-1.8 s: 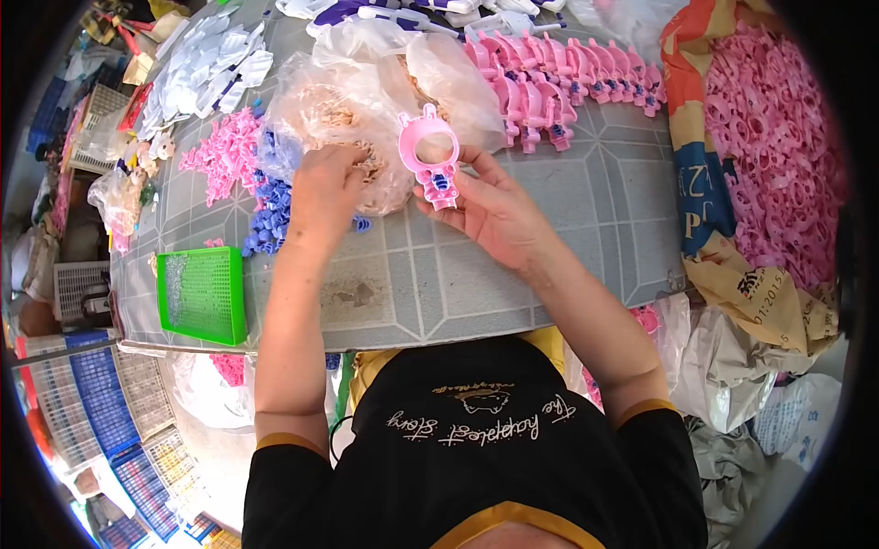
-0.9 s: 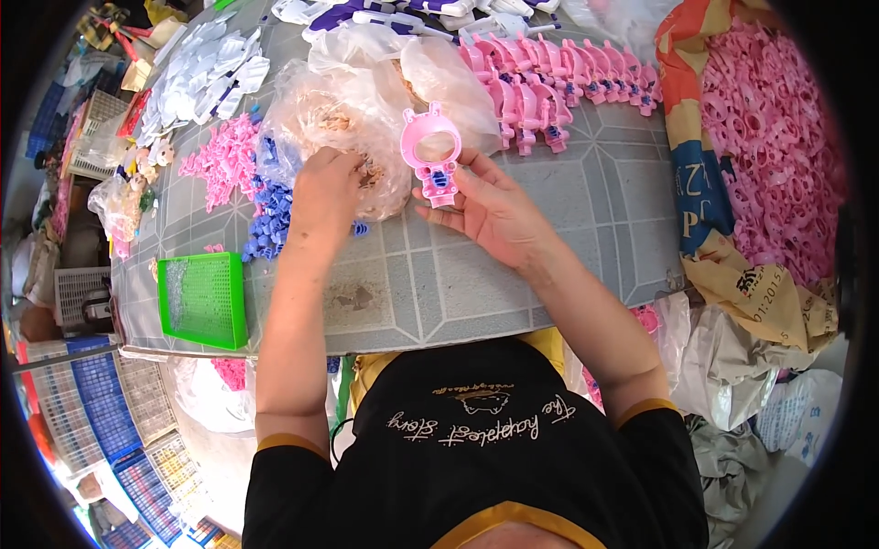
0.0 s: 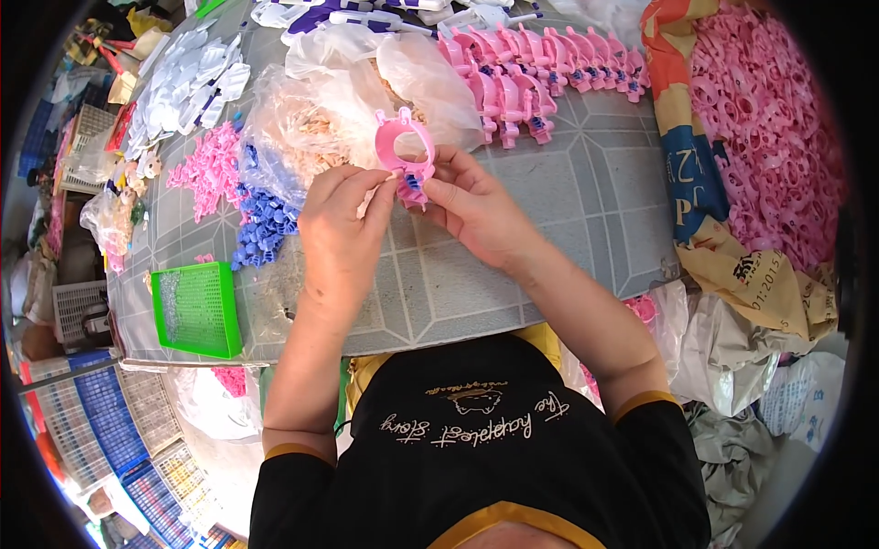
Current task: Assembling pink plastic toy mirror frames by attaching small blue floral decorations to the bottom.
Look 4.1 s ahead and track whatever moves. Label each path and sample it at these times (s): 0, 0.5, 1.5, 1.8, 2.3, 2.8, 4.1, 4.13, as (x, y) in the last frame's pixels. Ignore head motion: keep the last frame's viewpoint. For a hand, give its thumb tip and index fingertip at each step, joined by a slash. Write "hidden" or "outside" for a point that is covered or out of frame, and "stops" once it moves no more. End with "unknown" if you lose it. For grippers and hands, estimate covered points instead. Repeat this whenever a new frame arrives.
pink bear-shaped toy mirror frame: (407, 156) (397, 166) (438, 119) (474, 100) (447, 111) (406, 160) (415, 205) (415, 203)
left hand: (385, 182)/(379, 171) (398, 194)/(385, 186) (394, 150)/(397, 133) (397, 114)/(405, 104) (387, 121)/(387, 105) (399, 166)/(402, 151) (227, 193)/(223, 189) (229, 194)/(224, 189)
right hand: (426, 177)/(415, 153) (420, 191)/(407, 164) (451, 149)/(435, 130) (499, 120)/(487, 107) (483, 125)/(468, 114) (443, 154)/(406, 155) (409, 229)/(403, 209) (410, 228)/(405, 209)

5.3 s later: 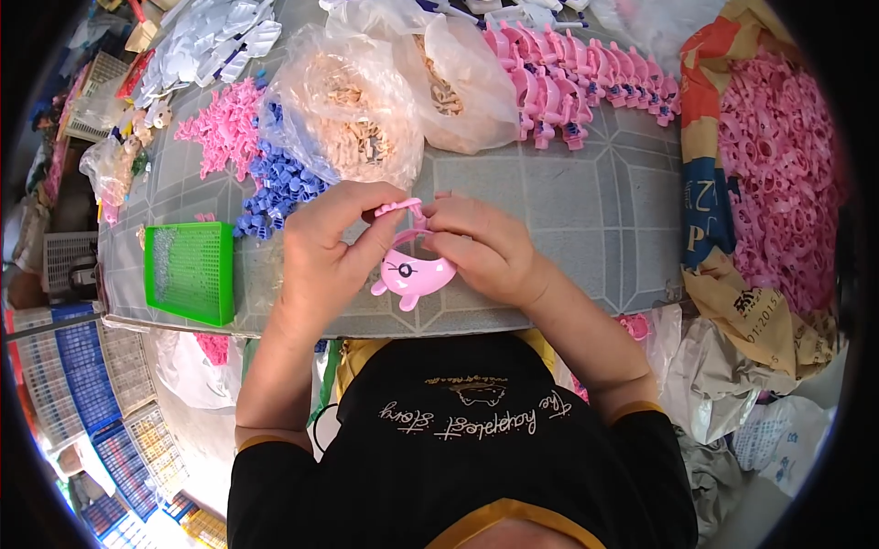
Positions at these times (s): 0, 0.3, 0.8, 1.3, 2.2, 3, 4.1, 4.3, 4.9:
pink bear-shaped toy mirror frame: (413, 266) (409, 267) (397, 272) (390, 230) (399, 245) (612, 105) (588, 112) stops
pile of small pink plastic parts: (225, 126) (225, 126) (225, 126) (225, 126) (225, 126) (225, 126) (241, 123) (242, 138) (245, 166)
left hand: (391, 210)/(392, 192) (390, 224)/(399, 201) (389, 227)/(393, 214) (236, 163)/(230, 159) (387, 239)/(397, 216) (346, 218)/(337, 185) (242, 89)/(238, 79) (264, 86)/(254, 80) (197, 110)/(192, 105)
right hand: (436, 254)/(432, 240) (434, 261)/(427, 245) (426, 261)/(406, 240) (419, 249)/(400, 212) (425, 263)/(406, 245) (607, 135)/(619, 112) (613, 140)/(621, 150) stops

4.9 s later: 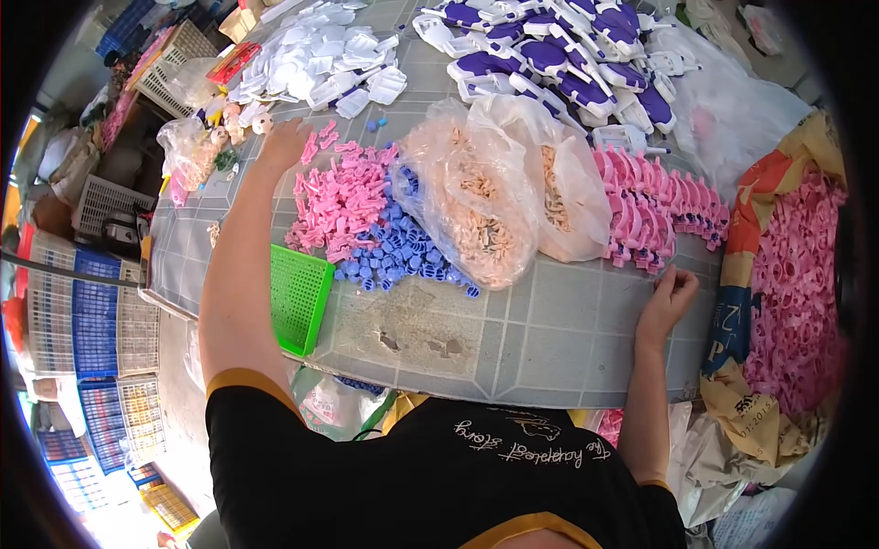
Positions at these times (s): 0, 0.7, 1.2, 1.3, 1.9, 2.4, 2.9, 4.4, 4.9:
left hand: (306, 127)/(299, 119) (350, 202)/(356, 185) (471, 289)/(482, 271) (497, 314)/(510, 299) (505, 336)/(511, 325) (505, 317)/(512, 311) stops
right hand: (672, 266)/(673, 272) (669, 268)/(674, 273) (661, 312)/(669, 311) (675, 323)/(678, 320) (755, 255)/(767, 259) (778, 284)/(777, 283) (798, 315)/(806, 332) (755, 388)/(752, 386) (784, 271)/(790, 262)

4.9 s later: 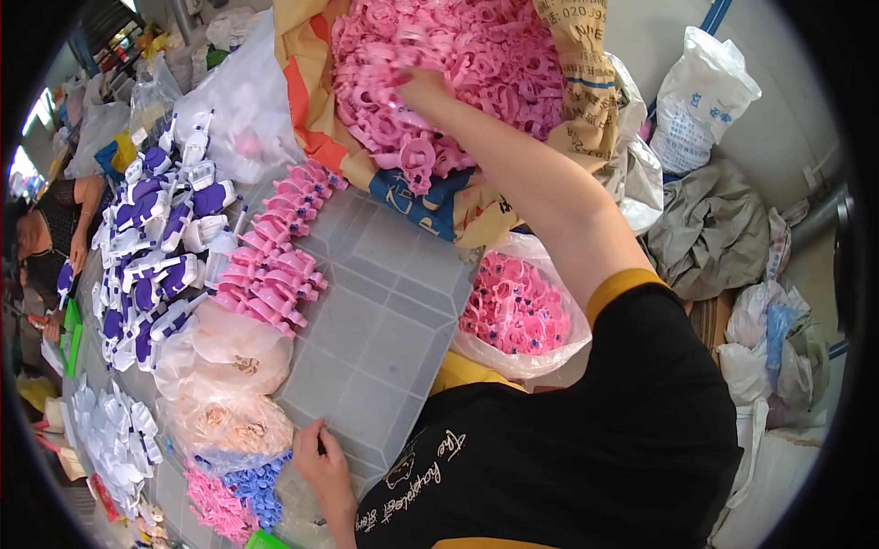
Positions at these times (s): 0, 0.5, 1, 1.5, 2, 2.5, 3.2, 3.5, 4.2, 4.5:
pink bear-shaped toy mirror frame: hidden (342, 157) (335, 260) (363, 301) (333, 426) (310, 401) (278, 417) (277, 417) (257, 382) (262, 400)
small blue floral decoration: hidden hidden hidden hidden hidden hidden (294, 443) (293, 424) (277, 390) (283, 402)
left hand: (322, 432)/(320, 423) (320, 430)/(319, 424) (320, 431)/(317, 423) (325, 429)/(315, 420) (349, 424)/(315, 414) (299, 482)/(289, 480) (295, 456)/(284, 456) (295, 433)/(285, 435) (252, 443)/(229, 448) (247, 431)/(243, 424)
right hand: (403, 87)/(401, 74) (396, 129)/(378, 140) (349, 236)/(335, 220) (373, 280)/(361, 266) (346, 377)/(333, 368) (317, 418)/(295, 406) (298, 419)/(266, 409) (302, 421)/(271, 416) (283, 389)/(257, 384) (284, 390)/(261, 388)

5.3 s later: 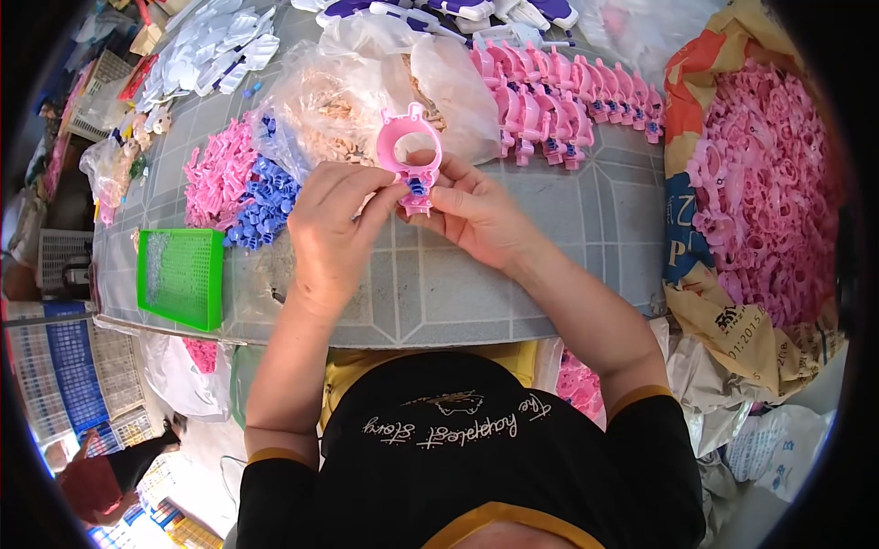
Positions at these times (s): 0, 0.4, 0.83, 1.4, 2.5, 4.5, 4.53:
pink bear-shaped toy mirror frame: (412, 158) (407, 159) (404, 166) (409, 162) (425, 143) (435, 182) (435, 182)
small blue floral decoration: (416, 187) (416, 188) (413, 193) (416, 191) (432, 174) (439, 184) (440, 185)
left hand: (395, 191)/(387, 176) (400, 198)/(390, 177) (388, 197)/(386, 179) (396, 193)/(396, 180) (411, 179)/(413, 160) (415, 164)/(430, 151) (417, 165)/(430, 152)
right hand: (430, 191)/(407, 155) (431, 191)/(406, 160) (424, 198)/(407, 165) (429, 200)/(415, 171) (444, 179)/(430, 144) (464, 147)/(412, 165) (464, 147)/(412, 165)

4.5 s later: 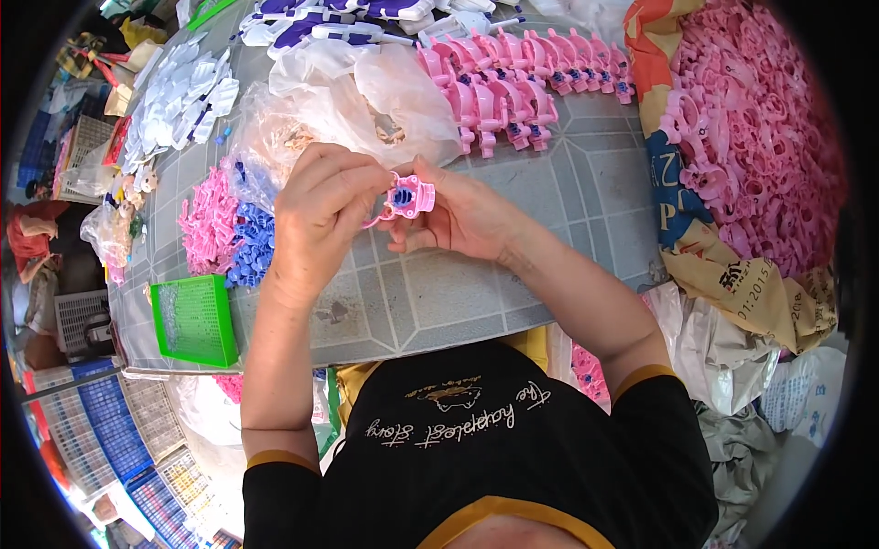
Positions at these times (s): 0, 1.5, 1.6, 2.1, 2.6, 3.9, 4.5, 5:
pink bear-shaped toy mirror frame: (396, 198) (405, 199) (409, 202) (462, 263) (428, 300) (404, 345) (418, 274) (395, 297)
small blue floral decoration: (404, 198) hidden (420, 238) hidden hidden hidden hidden hidden
small pink plastic lever: hidden hidden hidden hidden (230, 238) (402, 290) hidden hidden
left hand: (372, 186)/(380, 172) (223, 280)/(221, 271) (242, 287)/(240, 278) (222, 230)/(214, 224) (239, 235)/(236, 227) (384, 300)/(389, 284) (233, 233)/(225, 226) (341, 278)/(335, 259)
right hand: (418, 156)/(375, 184) (401, 222)/(399, 210) (405, 220)/(402, 209) (454, 288)/(452, 256) (440, 295)/(438, 272) (428, 318)/(416, 315) (439, 293)/(425, 257) (433, 305)/(405, 299)

